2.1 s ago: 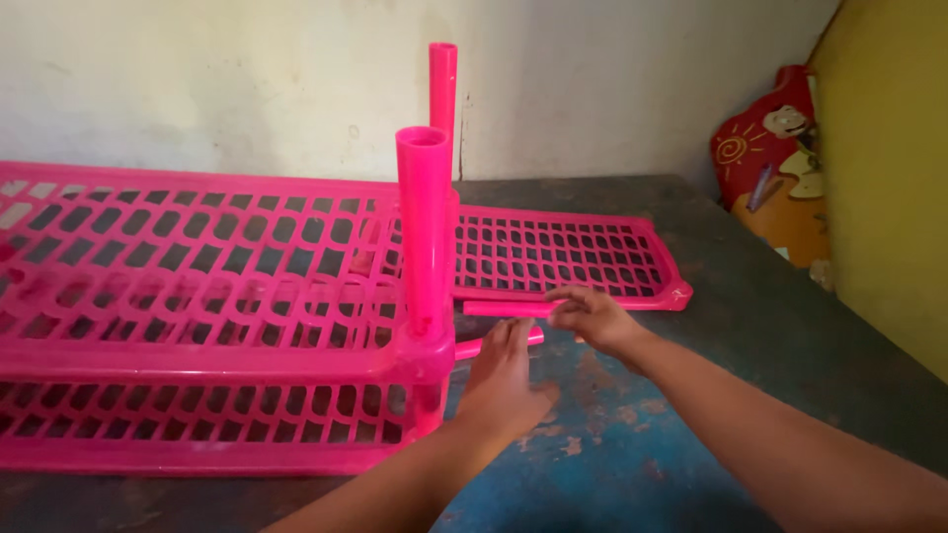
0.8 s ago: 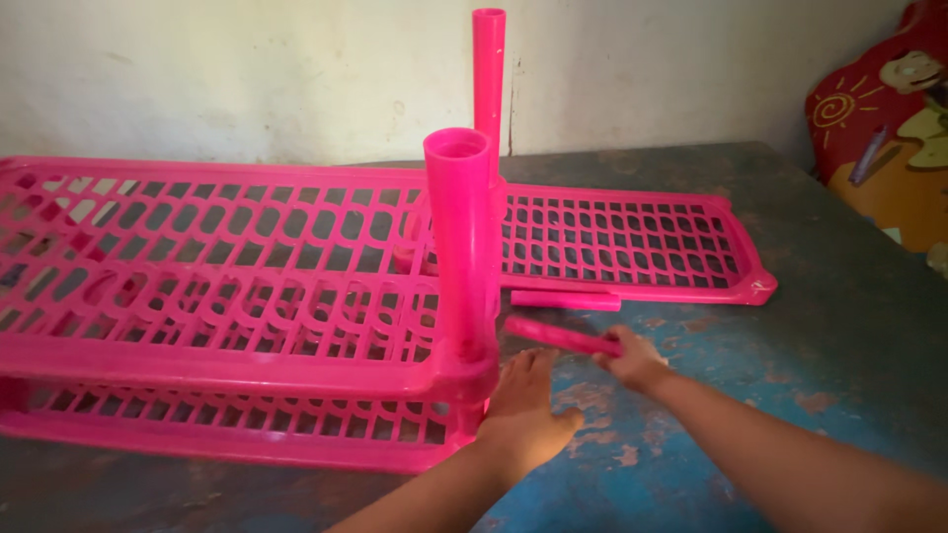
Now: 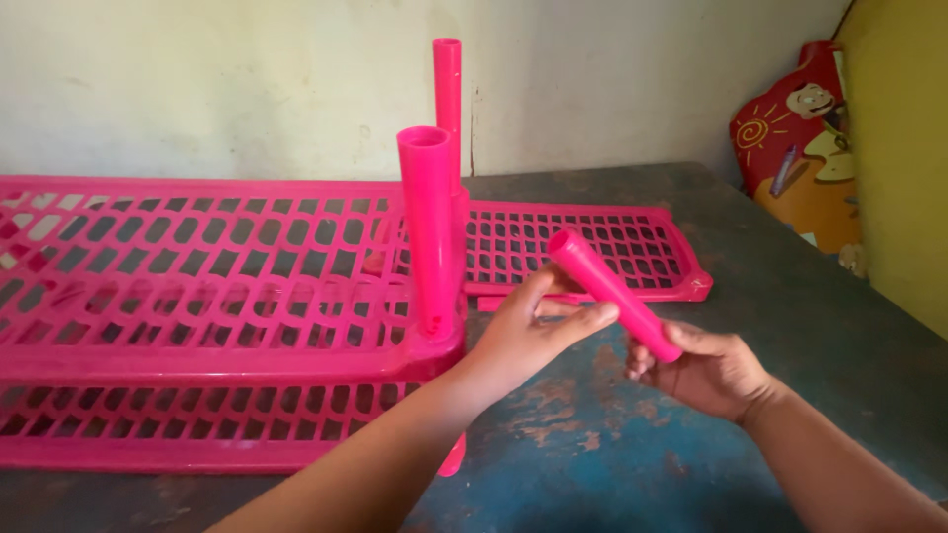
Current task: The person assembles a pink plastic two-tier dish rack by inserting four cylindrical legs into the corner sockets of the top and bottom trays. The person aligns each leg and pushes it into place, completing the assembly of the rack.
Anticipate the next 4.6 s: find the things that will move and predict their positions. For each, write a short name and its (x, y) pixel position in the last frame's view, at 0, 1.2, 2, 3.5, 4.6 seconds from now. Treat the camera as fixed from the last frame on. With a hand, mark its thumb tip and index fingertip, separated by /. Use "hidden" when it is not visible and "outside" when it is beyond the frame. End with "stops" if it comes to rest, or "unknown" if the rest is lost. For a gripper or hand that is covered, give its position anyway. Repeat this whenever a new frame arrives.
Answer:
pink plastic tube leg: (615, 295) outside hidden outside outside
left hand: (606, 316)/(590, 271) (177, 351)/(239, 294) (81, 325)/(83, 278) outside outside
right hand: (675, 324)/(637, 332) (545, 325)/(524, 299) (341, 298)/(352, 276) outside outside

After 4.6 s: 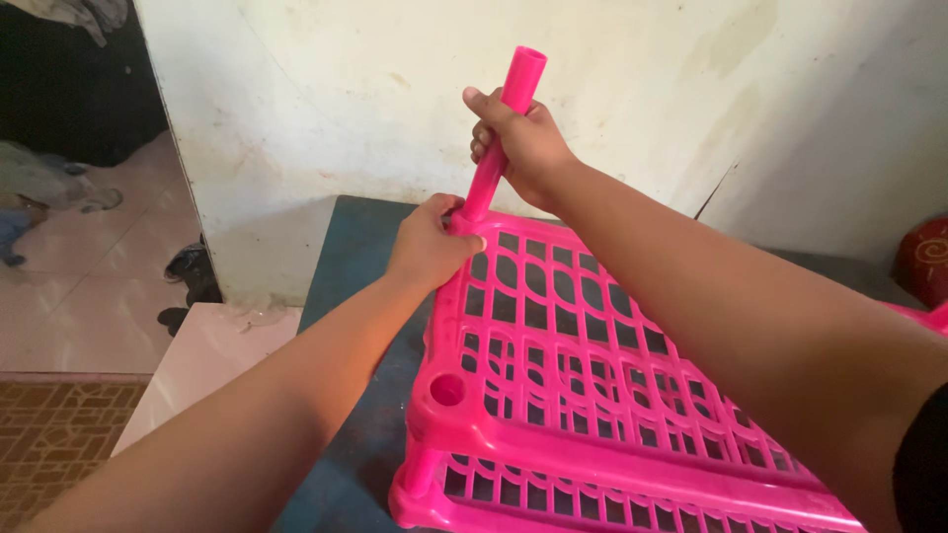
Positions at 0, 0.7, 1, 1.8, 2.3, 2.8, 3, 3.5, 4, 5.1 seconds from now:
right hand: (473, 91)/(491, 115) (460, 97)/(485, 120) (454, 118)/(483, 137) (462, 91)/(482, 121) (468, 82)/(483, 112) (465, 70)/(502, 103) (478, 63)/(493, 96) (460, 112)/(503, 134) (454, 127)/(487, 149) (453, 112)/(490, 141)

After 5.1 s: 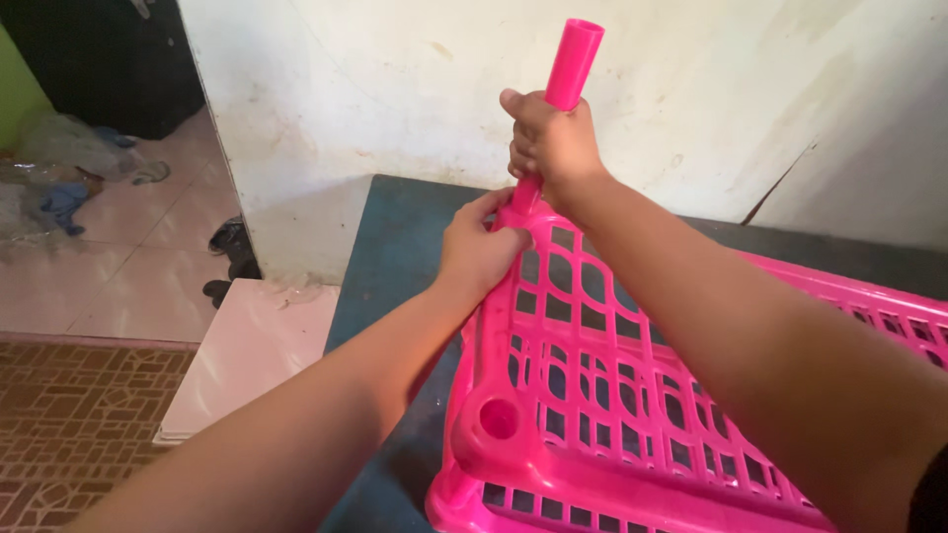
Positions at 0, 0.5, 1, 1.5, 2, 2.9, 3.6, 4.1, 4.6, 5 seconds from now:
right hand: (506, 95)/(547, 128) (511, 104)/(538, 109) (521, 84)/(539, 115) (516, 86)/(561, 114) (520, 87)/(546, 112) (510, 104)/(538, 126) (514, 98)/(537, 124) (520, 81)/(548, 119) (515, 83)/(547, 115) (533, 64)/(549, 103)

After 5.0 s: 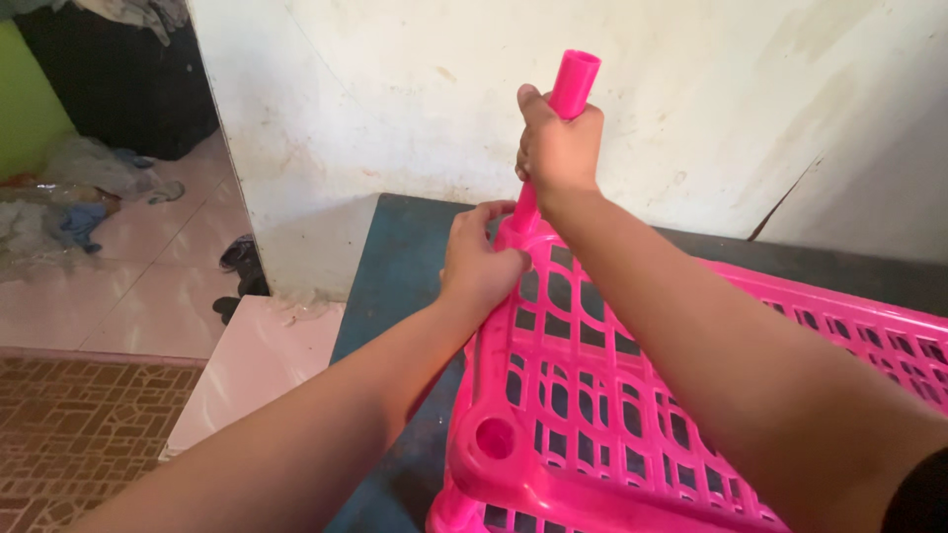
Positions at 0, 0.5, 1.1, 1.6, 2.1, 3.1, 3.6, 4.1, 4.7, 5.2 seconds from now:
left hand: (528, 262)/(507, 208) (523, 260)/(511, 213) (522, 261)/(506, 215) (508, 260)/(499, 210) (632, 272)/(641, 188) outside outside outside outside outside
right hand: (524, 90)/(540, 126) (504, 122)/(544, 144) (517, 112)/(528, 140) (605, 161)/(611, 149) (840, 247)/(793, 199) outside outside outside outside outside

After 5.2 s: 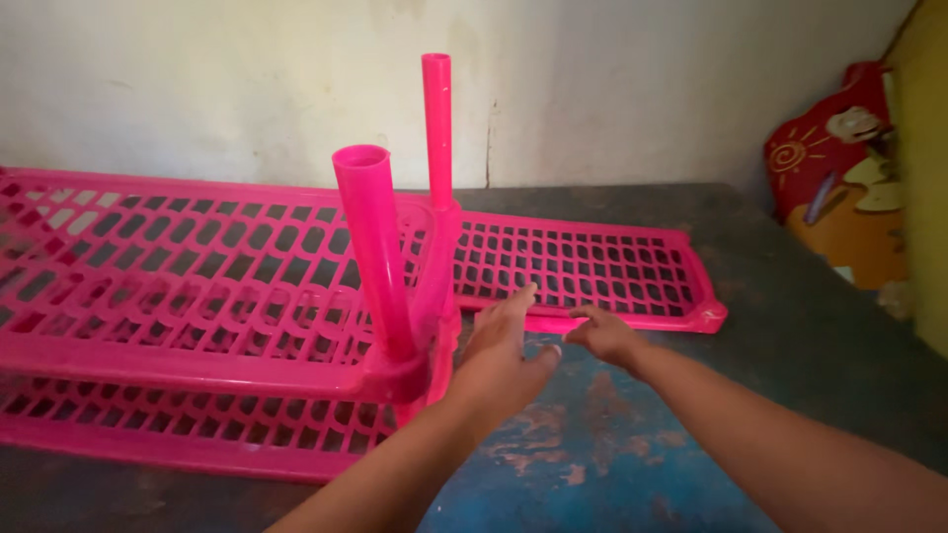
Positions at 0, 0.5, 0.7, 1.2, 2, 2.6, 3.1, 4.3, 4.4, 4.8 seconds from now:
pink plastic tube leg: (536, 323) (511, 300) (515, 305) (551, 297) (566, 204) (389, 271) (159, 292) outside outside outside
left hand: (551, 352)/(526, 287) (528, 353)/(505, 293) (533, 352)/(507, 295) (545, 358)/(521, 297) (559, 305)/(572, 283) (411, 279)/(464, 222) (137, 243)/(191, 191) outside/(7, 277) outside outside
right hand: (565, 339)/(567, 318) (567, 334)/(556, 302) (562, 342)/(559, 313) (573, 340)/(581, 339) (594, 305)/(559, 296) (530, 393)/(508, 360) (491, 336)/(473, 338) (66, 254)/(105, 236) (5, 249)/(57, 235) outside

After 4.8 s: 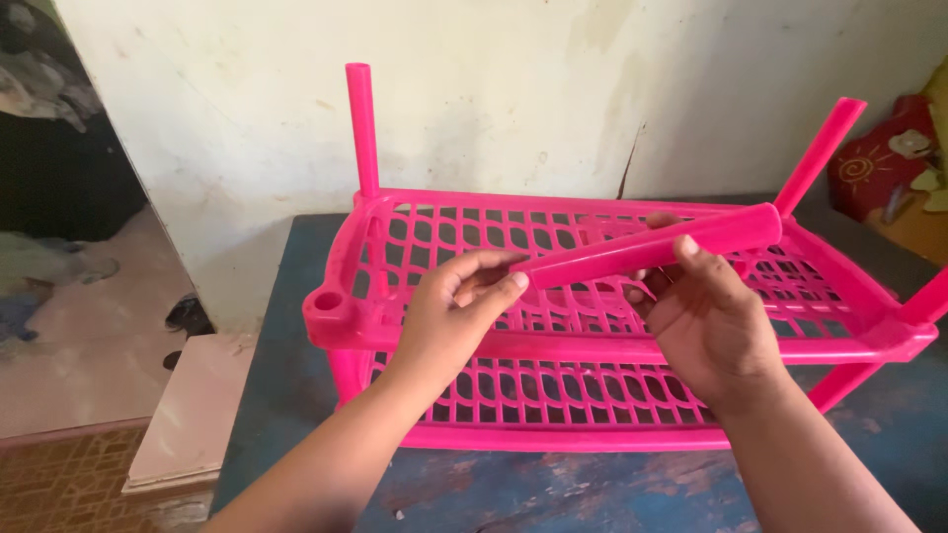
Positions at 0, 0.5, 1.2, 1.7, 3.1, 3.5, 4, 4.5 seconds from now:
pink plastic tube leg: (646, 249) (599, 262) (449, 223) (347, 226) (300, 227) (304, 227) (274, 233) (313, 231)
left hand: (520, 279)/(524, 261) (486, 297)/(485, 266) (366, 275)/(373, 247) (314, 296)/(331, 280) (325, 320)/(337, 295) (325, 321)/(336, 292) (306, 352)/(341, 299) (299, 347)/(335, 306)
right hand: (690, 240)/(658, 226) (649, 215)/(606, 216) (452, 148)/(465, 193) (335, 159)/(359, 192) (265, 187)/(303, 211) (275, 183)/(301, 213) (237, 181)/(278, 194) (283, 170)/(301, 203)

